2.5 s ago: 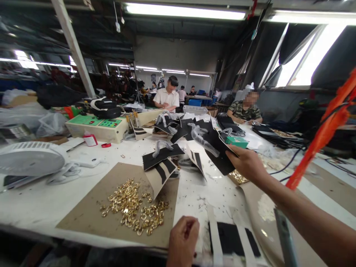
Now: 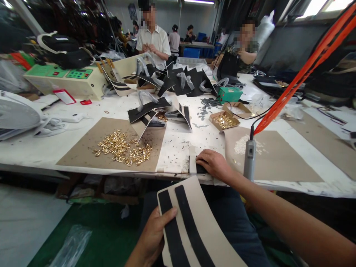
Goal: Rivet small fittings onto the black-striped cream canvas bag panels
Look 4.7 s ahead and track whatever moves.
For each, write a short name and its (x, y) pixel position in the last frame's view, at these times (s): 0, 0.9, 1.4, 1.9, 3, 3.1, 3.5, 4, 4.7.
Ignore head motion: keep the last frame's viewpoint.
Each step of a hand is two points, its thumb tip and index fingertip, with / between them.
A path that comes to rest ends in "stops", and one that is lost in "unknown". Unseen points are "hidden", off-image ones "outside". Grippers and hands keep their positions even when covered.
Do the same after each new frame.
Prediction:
black-striped cream canvas panel: (194, 233) (194, 231) (194, 232) (202, 235) (211, 201) (212, 198) (212, 196) (212, 195) (205, 187)
left hand: (178, 208)/(181, 201) (178, 206)/(182, 200) (178, 206)/(180, 200) (185, 202)/(186, 196) (199, 162)/(198, 161) (198, 161)/(198, 159) (197, 159)/(198, 158) (197, 159)/(197, 158) (201, 161)/(198, 156)
right hand: (198, 160)/(196, 161) (200, 162)/(198, 163) (201, 163)/(200, 164) (209, 161)/(205, 157) (206, 160)/(207, 160) (205, 159)/(206, 159) (204, 159)/(205, 160) (204, 159)/(205, 160) (210, 159)/(211, 151)

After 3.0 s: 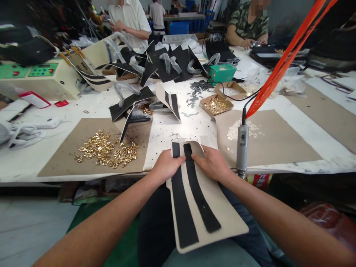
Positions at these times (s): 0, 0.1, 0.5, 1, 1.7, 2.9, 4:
black-striped cream canvas panel: (200, 197) (201, 194) (201, 192) (201, 191) (193, 183) (191, 184) (195, 191)
right hand: (194, 154)/(195, 153) (193, 153)/(194, 152) (193, 152)/(194, 153) (192, 152)/(194, 152) (197, 153)/(198, 143) (250, 136)/(248, 139) (188, 154)/(190, 156)

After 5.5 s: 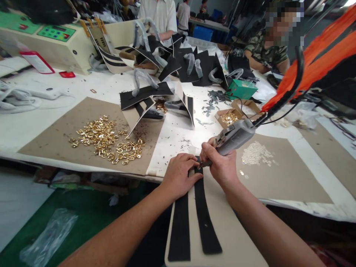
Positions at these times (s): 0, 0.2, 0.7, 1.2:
black-striped cream canvas panel: (207, 219) (206, 220) (203, 218) (195, 202)
gray electric screwdriver with orange strap: (231, 139) (228, 140) (212, 147) (252, 131)
right hand: (203, 144)/(208, 151) (201, 146)/(206, 154) (194, 160)/(197, 157) (241, 140)/(229, 140)

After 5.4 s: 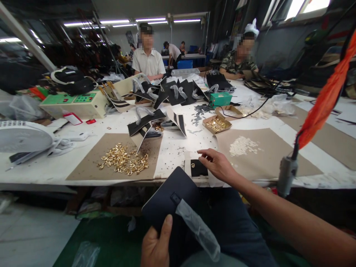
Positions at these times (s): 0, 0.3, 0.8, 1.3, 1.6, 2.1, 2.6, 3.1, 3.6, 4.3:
black-striped cream canvas panel: (172, 204) (169, 202) (200, 214) (204, 210) (200, 194) (200, 192) (199, 191) (197, 186) (198, 186) (200, 193)
small oval metal backing plate: hidden hidden (202, 242) (205, 225) (201, 209) (201, 207) (199, 206) (198, 201) (200, 205) (200, 208)
left hand: (169, 215)/(171, 210) (164, 210)/(172, 200) (177, 183)/(162, 169) (199, 187)/(198, 187) (191, 163)/(191, 161) (189, 161)/(191, 160) (189, 160)/(188, 158) (193, 163)/(194, 156) (194, 164)/(193, 160) (194, 166)/(193, 161)
right hand: (200, 158)/(196, 155) (169, 249)/(169, 192) (198, 178)/(193, 182) (204, 188)/(200, 186) (196, 164)/(197, 167) (197, 161)/(198, 162) (197, 162)/(197, 162) (196, 160)/(196, 160) (227, 153)/(225, 152) (236, 157)/(234, 157)

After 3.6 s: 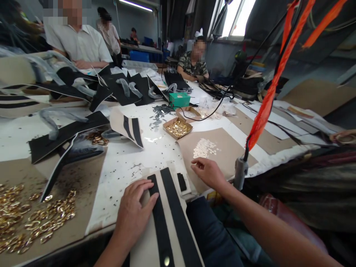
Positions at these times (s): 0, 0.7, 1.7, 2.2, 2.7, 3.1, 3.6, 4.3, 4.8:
black-striped cream canvas panel: (162, 226) (166, 238) (165, 247) (166, 242) (165, 242) (165, 250) (164, 253) (166, 252) (163, 211)
gray electric screwdriver with orange strap: (240, 176) (240, 176) (240, 176) (240, 176) (220, 162) (165, 157) (158, 165) (151, 172) (183, 169)
small oval metal backing plate: (166, 261) (168, 264) outside (168, 263) (168, 266) outside outside outside hidden
small oval metal backing plate: hidden (200, 164) (151, 191) (153, 192) (152, 194) hidden hidden hidden hidden
left hand: (155, 193)/(153, 187) (155, 196)/(154, 189) (155, 200)/(152, 192) (154, 197)/(154, 190) (154, 200)/(154, 192) (156, 201)/(155, 193) (156, 201)/(155, 192) (155, 200)/(153, 186) (154, 194)/(151, 186)
right hand: (193, 167)/(191, 165) (201, 167)/(199, 167) (152, 191)/(156, 194) (243, 188)/(256, 178) (213, 174)/(209, 164) (138, 173)/(148, 176) (134, 184)/(145, 187) (129, 193)/(141, 192) (184, 185)/(186, 162)

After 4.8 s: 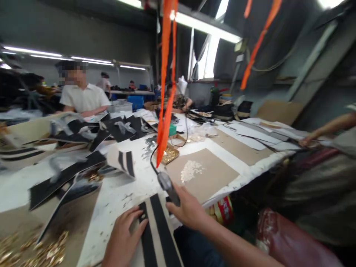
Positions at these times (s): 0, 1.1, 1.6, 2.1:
black-striped cream canvas panel: (53, 208) (53, 208) (45, 221) outside
gray electric screwdriver with orange strap: (169, 189) (178, 197) stops
left hand: (145, 219)/(143, 212) (38, 219)/(73, 208) (47, 227)/(62, 217) outside

